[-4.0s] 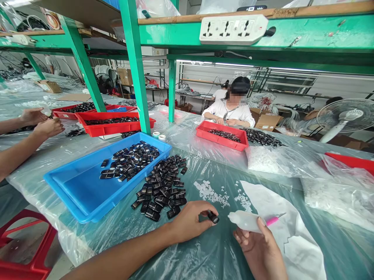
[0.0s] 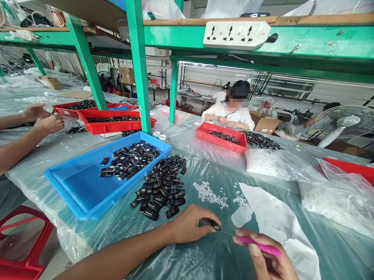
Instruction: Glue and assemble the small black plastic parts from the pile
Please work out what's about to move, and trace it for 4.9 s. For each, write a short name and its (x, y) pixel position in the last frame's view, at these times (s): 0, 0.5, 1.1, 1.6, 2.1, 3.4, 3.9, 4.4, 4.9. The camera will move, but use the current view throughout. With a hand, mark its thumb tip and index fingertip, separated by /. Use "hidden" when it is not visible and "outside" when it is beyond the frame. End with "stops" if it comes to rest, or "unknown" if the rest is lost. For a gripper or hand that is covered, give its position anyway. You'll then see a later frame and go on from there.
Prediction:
small black plastic part: (213, 225) (213, 222) (209, 219) (209, 217) (197, 187) (203, 193) (211, 211) (213, 219) (212, 215)
pink-handled pick tool: hidden hidden (281, 224) (268, 220) stops
tiny white plastic insert: hidden hidden hidden hidden hidden hidden (227, 211) (220, 216) hidden
left hand: (214, 229)/(224, 228) (216, 228)/(222, 225) (216, 225)/(219, 223) (215, 221)/(218, 220) (201, 192)/(203, 191) (205, 198)/(208, 197) (216, 217)/(217, 219) (221, 224)/(214, 235) (219, 221)/(220, 232)

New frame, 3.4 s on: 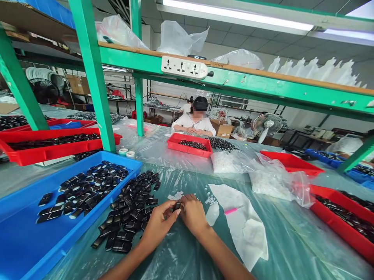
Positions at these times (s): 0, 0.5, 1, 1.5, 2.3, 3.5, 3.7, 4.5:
small black plastic part: (177, 205) (186, 221) (188, 228) (187, 225) (174, 207) (181, 220) (185, 226) (184, 226)
tiny white plastic insert: hidden (199, 215) (194, 223) hidden hidden hidden hidden hidden
tiny white plastic insert: hidden hidden hidden hidden hidden (194, 215) (192, 223) (192, 220)
left hand: (179, 209)/(182, 207) (190, 225)/(192, 227) (194, 230)/(191, 243) (192, 227)/(195, 238) (181, 208)/(183, 212) (189, 223)/(190, 226) (192, 228)/(194, 230) (192, 225)/(193, 236)
right hand: (183, 205)/(181, 204) (202, 220)/(200, 218) (198, 228)/(195, 221) (195, 228)/(191, 218) (193, 222)/(189, 214) (197, 219)/(194, 217) (196, 222)/(194, 218) (196, 228)/(192, 219)

